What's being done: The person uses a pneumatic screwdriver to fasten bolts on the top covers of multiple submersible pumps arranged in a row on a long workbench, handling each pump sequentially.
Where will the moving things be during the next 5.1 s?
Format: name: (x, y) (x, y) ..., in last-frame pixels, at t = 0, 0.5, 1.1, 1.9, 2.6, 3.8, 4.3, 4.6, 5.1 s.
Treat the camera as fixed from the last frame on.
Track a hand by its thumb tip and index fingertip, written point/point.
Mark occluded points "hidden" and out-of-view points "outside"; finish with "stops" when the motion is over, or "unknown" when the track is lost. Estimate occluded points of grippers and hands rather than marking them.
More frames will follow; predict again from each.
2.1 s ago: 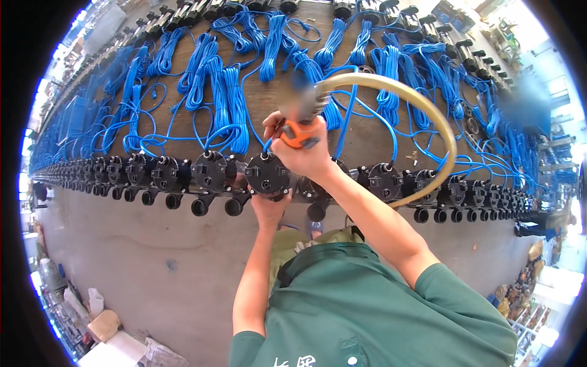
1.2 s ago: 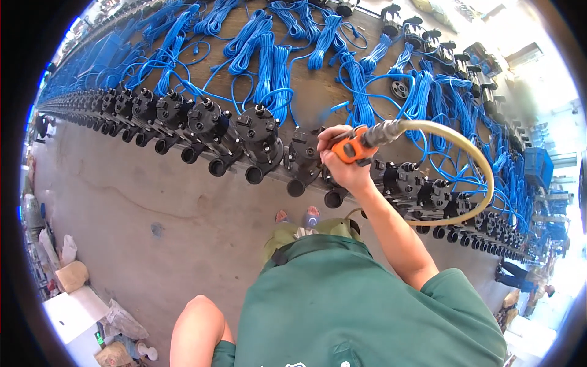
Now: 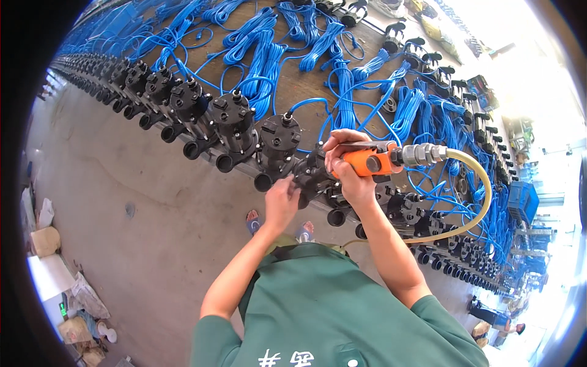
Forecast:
orange pneumatic screwdriver: (369, 161) (357, 157) (449, 185) (411, 164) (399, 159) (399, 157) (401, 190) (395, 187) (394, 187)
black submersible pump with blue cable: (315, 174) (315, 174) (315, 174) (312, 188) (324, 179) (328, 166) stops
left hand: (299, 188)/(296, 177) (299, 182)/(299, 178) (292, 112)/(290, 111) (318, 170)/(324, 178) (302, 162)/(307, 162) (308, 86)/(303, 83) (324, 193)/(329, 191) stops
right hand: (336, 160)/(336, 133) (326, 157)/(324, 136) (417, 171)/(426, 153) (388, 152)/(400, 148) (381, 148)/(397, 144) (367, 141)/(378, 120) (380, 187)/(388, 161) (373, 185)/(379, 157) (370, 181)/(378, 160)

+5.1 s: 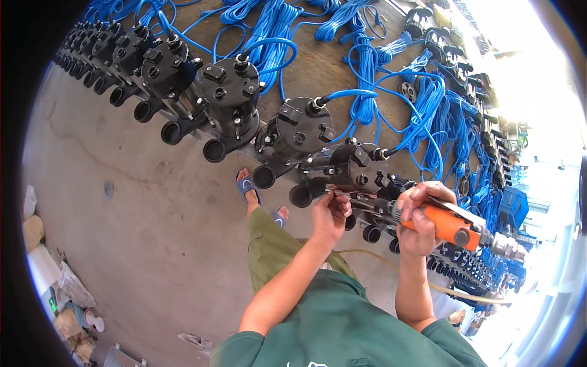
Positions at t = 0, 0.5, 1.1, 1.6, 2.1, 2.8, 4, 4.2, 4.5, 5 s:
orange pneumatic screwdriver: (446, 226) (443, 215) (408, 167) (426, 141) (464, 181) (422, 192) (430, 212) (437, 225) (479, 260) (478, 245)
black submersible pump with blue cable: (350, 170) (350, 170) (339, 170) (354, 175) (342, 166) (338, 162) (348, 167) stops
left hand: (328, 191)/(335, 191) (341, 197)/(310, 162) (337, 194)/(320, 154) (343, 199)/(335, 149) (331, 187)/(323, 158) (331, 188)/(316, 156) (337, 198)/(337, 193) (348, 203)/(346, 199) (379, 100)/(367, 97) (367, 182)/(372, 192)
right hand: (418, 212)/(431, 186) (400, 201)/(407, 166) (365, 159)/(370, 131) (386, 126)/(393, 108) (441, 160)/(450, 138) (393, 191)/(401, 170) (408, 214)/(415, 197) (422, 225)/(433, 204) (468, 243)/(481, 229) (463, 227)/(470, 221)

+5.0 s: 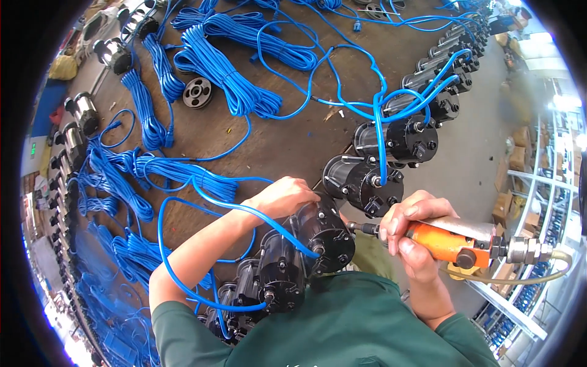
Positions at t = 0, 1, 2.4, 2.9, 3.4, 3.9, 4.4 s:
orange pneumatic screwdriver: (448, 245) (419, 334) (401, 315) (330, 301) (449, 305) (431, 246) (429, 259)
black submersible pump with blue cable: (325, 233) (333, 230) (322, 229) (309, 224) (319, 237) stops
left hand: (304, 204)/(317, 198) (313, 206)/(313, 198) (293, 224)/(295, 216) (293, 221)/(295, 215) (215, 258)/(206, 250) (331, 203)/(333, 200) (334, 201)/(333, 199)
right hand: (403, 240)/(408, 211) (367, 296)/(394, 276) (349, 288)/(354, 251) (295, 281)/(282, 276) (384, 298)/(375, 291) (401, 252)/(379, 241) (399, 262)/(373, 253)

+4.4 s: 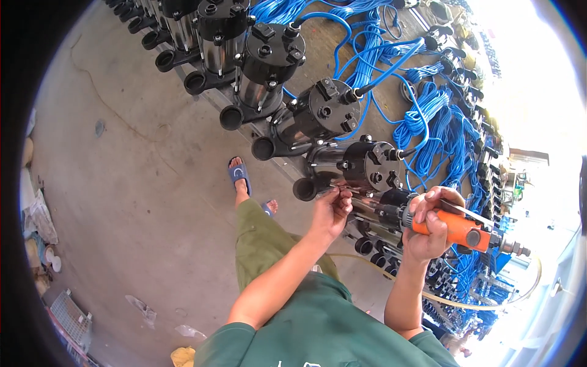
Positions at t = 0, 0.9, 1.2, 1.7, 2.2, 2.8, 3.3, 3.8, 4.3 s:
orange pneumatic screwdriver: (457, 229) (448, 223) (461, 214) (441, 158) (468, 188) (462, 165) (454, 146) (431, 211) (451, 243)
left hand: (335, 189)/(341, 187) (330, 189)/(337, 190) (338, 192)/(313, 154) (345, 188)/(330, 143) (342, 188)/(327, 140) (348, 193)/(339, 141) (343, 193)/(341, 144) (326, 205)/(320, 180) (340, 199)/(342, 194)
right hand: (433, 217)/(445, 189) (418, 208)/(429, 189) (434, 192)/(444, 168) (419, 153)/(435, 137) (443, 170)/(456, 147) (426, 143)/(433, 115) (423, 131)/(434, 109) (401, 195)/(412, 175) (430, 230)/(443, 207)

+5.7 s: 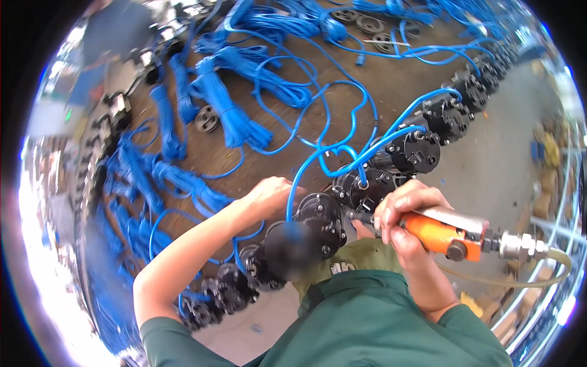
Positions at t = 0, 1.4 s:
orange pneumatic screwdriver: (440, 235) (305, 306)
left hand: (291, 207)/(299, 196) (301, 217)/(306, 211)
right hand: (393, 230)/(400, 206) (280, 276)/(287, 256)

